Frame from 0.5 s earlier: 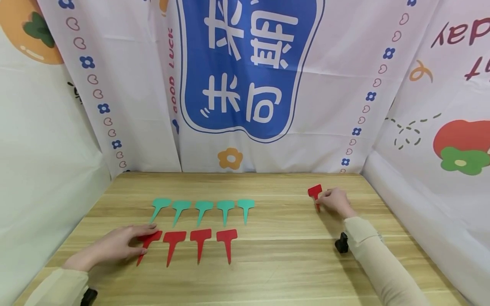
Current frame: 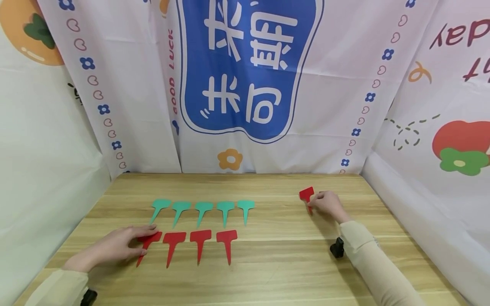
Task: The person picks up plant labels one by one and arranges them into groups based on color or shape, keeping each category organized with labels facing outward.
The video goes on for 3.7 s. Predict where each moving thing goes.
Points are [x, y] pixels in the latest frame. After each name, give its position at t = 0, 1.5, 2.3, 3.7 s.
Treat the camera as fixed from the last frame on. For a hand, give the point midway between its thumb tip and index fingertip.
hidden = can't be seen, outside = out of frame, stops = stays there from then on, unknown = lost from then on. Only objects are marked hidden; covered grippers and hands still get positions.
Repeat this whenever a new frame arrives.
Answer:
red T-shaped plant label: [307, 196] [281, 215] [268, 224] [254, 234]
right hand: [303, 204] [279, 222] [267, 232] [252, 243]

